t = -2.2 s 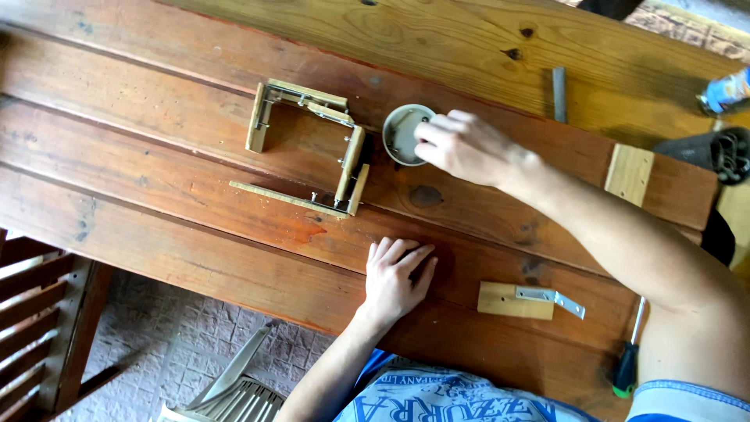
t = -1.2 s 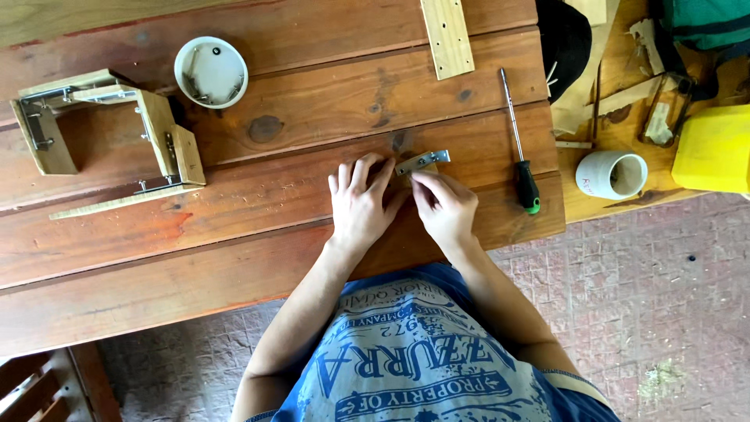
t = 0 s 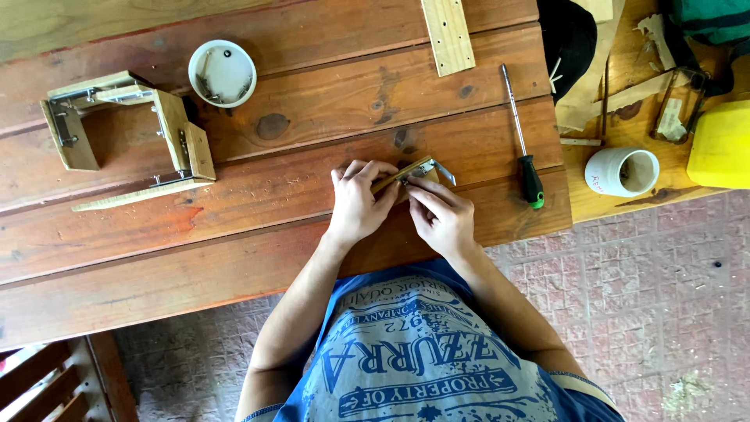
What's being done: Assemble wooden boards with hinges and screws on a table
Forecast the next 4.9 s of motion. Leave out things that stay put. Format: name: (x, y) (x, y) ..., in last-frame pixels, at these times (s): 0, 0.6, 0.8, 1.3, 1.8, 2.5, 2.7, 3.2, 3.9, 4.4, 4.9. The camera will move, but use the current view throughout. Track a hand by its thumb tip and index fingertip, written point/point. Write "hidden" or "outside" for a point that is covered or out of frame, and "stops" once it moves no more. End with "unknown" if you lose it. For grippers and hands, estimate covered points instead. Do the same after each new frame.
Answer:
short wooden board with metal bracket: (401, 176) (415, 161) (413, 154) (397, 150) (361, 154) stops
screwdriver with black and green handle: (521, 141) (538, 138) (533, 139) (527, 143) (449, 207) (437, 210) (437, 211) (441, 209) (442, 209) (438, 207) (439, 203)
small metal screw: (404, 183) hidden hidden hidden hidden (366, 163) stops
left hand: (398, 183)/(396, 174) (407, 164)/(407, 153) (405, 159)/(407, 146) (390, 156)/(389, 144) (358, 161)/(353, 149) (359, 162)/(355, 152) stops
right hand: (414, 192)/(404, 191) (531, 176)/(530, 170) (532, 168)/(558, 151) (535, 168)/(544, 157) (468, 223)/(464, 214) (453, 228)/(450, 219) (457, 229)/(453, 219) (459, 224)/(464, 216) (461, 225)/(462, 225) (461, 230)/(450, 217) (459, 223)/(448, 209)

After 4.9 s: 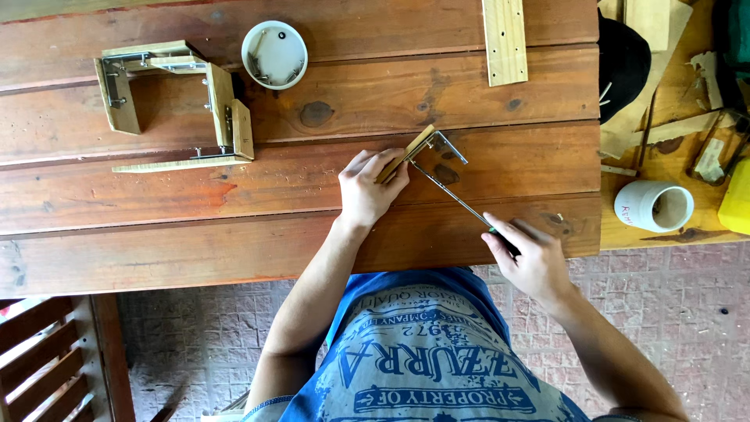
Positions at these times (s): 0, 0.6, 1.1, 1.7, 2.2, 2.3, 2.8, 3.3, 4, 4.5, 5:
short wooden board with metal bracket: (407, 154) (409, 152) (405, 149) (407, 150) (405, 148) (404, 146) (407, 144) (420, 153) (448, 195) stops
screwdriver with black and green handle: (471, 211) (461, 201) (456, 217) (472, 213) (470, 205) (465, 198) (462, 198) (544, 239) outside outside (749, 131)
small metal screw: (411, 162) (411, 161) (411, 157) (409, 158) (409, 157) (408, 156) (410, 156) (416, 155) (448, 189) (449, 189) (454, 186)
left hand: (403, 160)/(402, 151) (404, 163)/(408, 148) (402, 157)/(403, 138) (402, 156)/(407, 139) (401, 158)/(404, 140) (400, 157)/(402, 139) (402, 156)/(403, 138) (406, 157)/(412, 145) (436, 184)/(454, 179) (435, 182)/(444, 171) (454, 215)/(442, 173)
right hand: (490, 234)/(481, 219) (485, 241)/(472, 225) (484, 233)/(475, 217) (489, 230)/(477, 219) (488, 231)/(479, 221) (480, 231)/(477, 214) (490, 229)/(479, 219) (506, 232)/(508, 221) (564, 182)/(574, 170) (549, 180)/(578, 158) (496, 79)/(538, 42)

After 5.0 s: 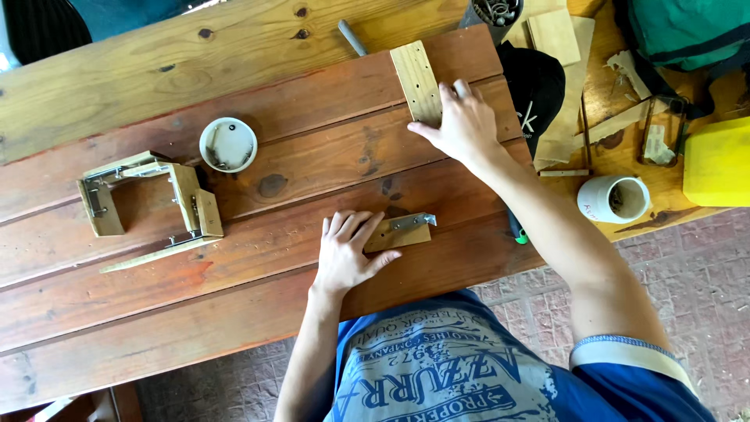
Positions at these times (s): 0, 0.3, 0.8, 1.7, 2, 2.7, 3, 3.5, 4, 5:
short wooden board with metal bracket: (397, 232) (393, 235) (393, 235) (393, 235) (393, 235) (393, 235) (393, 235) (387, 244) (342, 268) (321, 254)
long wooden board with drilled holes: (418, 84) (400, 115) (398, 194) (386, 196) (385, 196) (382, 196) (387, 198) (424, 174) (394, 209) (386, 209)
small metal screw: (396, 226) (393, 228) (393, 228) (393, 228) (393, 228) (393, 228) (393, 228) (389, 236) (346, 254) (324, 242)
left hand: (399, 253)/(383, 216) (380, 239)/(367, 210) (357, 214)/(358, 205) (346, 221)/(345, 213) (344, 220)/(344, 212) (342, 219)/(342, 211) (350, 231)/(337, 207) (376, 262)/(371, 235) (344, 281)/(322, 257) (322, 272)/(292, 247)
right hand: (416, 126)/(442, 89) (422, 148)/(429, 104) (437, 201)/(434, 173) (425, 200)/(434, 163) (424, 201)/(433, 166) (419, 205)/(428, 164) (428, 207)/(438, 167) (454, 191)/(475, 150) (428, 218)/(433, 177) (395, 239)/(389, 191)

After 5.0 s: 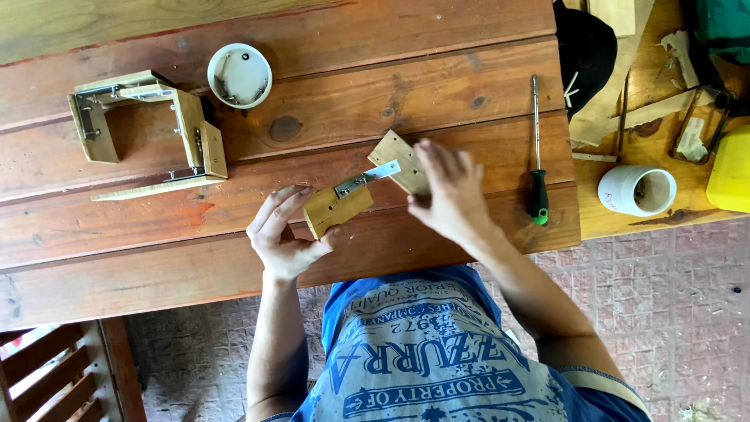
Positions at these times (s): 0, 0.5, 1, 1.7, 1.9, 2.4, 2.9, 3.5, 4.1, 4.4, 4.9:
short wooden board with metal bracket: (339, 205) (341, 203) (327, 202) (334, 199) (330, 201) stops
long wooden board with drilled holes: (407, 168) (421, 190) (424, 184) (406, 185) (386, 177) (410, 187) (398, 188) (399, 187) (402, 192) (404, 183) (401, 183)
small metal screw: (343, 192) (346, 189) (331, 187) (339, 184) (336, 186) (333, 187) (331, 185) (333, 183) (328, 185) stops
left hand: (339, 224)/(309, 193) (344, 222)/(315, 190) (330, 218)/(298, 190) (335, 218)/(303, 188) (334, 221)/(302, 191) (331, 220)/(298, 191) (330, 219)/(295, 191) (332, 217)/(298, 190) (327, 220)/(292, 192) (329, 221)/(292, 193) (329, 222)/(298, 192)
right hand: (412, 200)/(415, 148) (445, 200)/(422, 167) (449, 194)/(430, 156) (383, 216)/(428, 156) (396, 218)/(399, 162) (436, 197)/(443, 195) (417, 219)/(414, 226) (408, 235)/(433, 202) (431, 214)/(429, 210) (450, 179)/(437, 172) (429, 194)/(439, 158)

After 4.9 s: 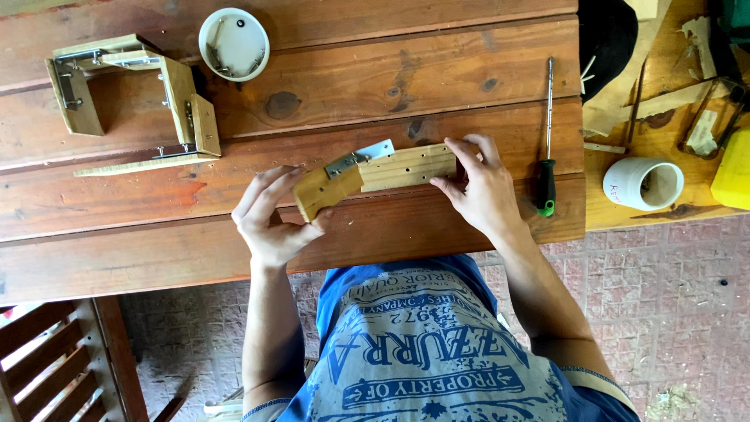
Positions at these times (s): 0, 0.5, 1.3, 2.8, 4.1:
short wooden board with metal bracket: (328, 188) (333, 181) (347, 177) stops
long wooden board with drilled holes: (407, 168) (389, 170) stops
left hand: (332, 207)/(299, 174) (338, 193)/(325, 162) (373, 186)/(353, 142) stops
right hand: (435, 180)/(447, 142) (398, 177)/(392, 152) stops

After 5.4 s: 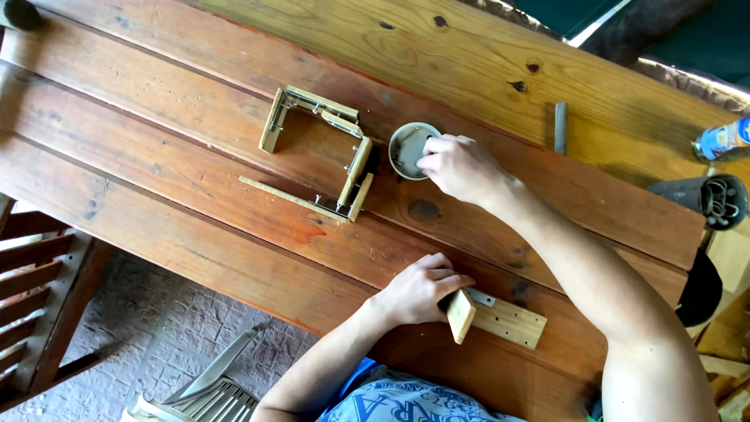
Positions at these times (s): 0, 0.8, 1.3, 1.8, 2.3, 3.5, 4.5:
small metal screw: hidden (492, 255) hidden hidden hidden hidden (478, 312)
left hand: (466, 320)/(469, 283) (461, 325)/(456, 296) (466, 329)/(477, 290) (469, 329)/(478, 291) (468, 330)/(481, 288) (465, 329)/(483, 281) (479, 341)/(488, 310)
right hand: (425, 168)/(423, 167) (496, 256)/(495, 255) (488, 307)/(488, 312) (477, 305)/(477, 313) (479, 305)/(480, 309) (475, 302)/(477, 303) (601, 385)/(645, 397)

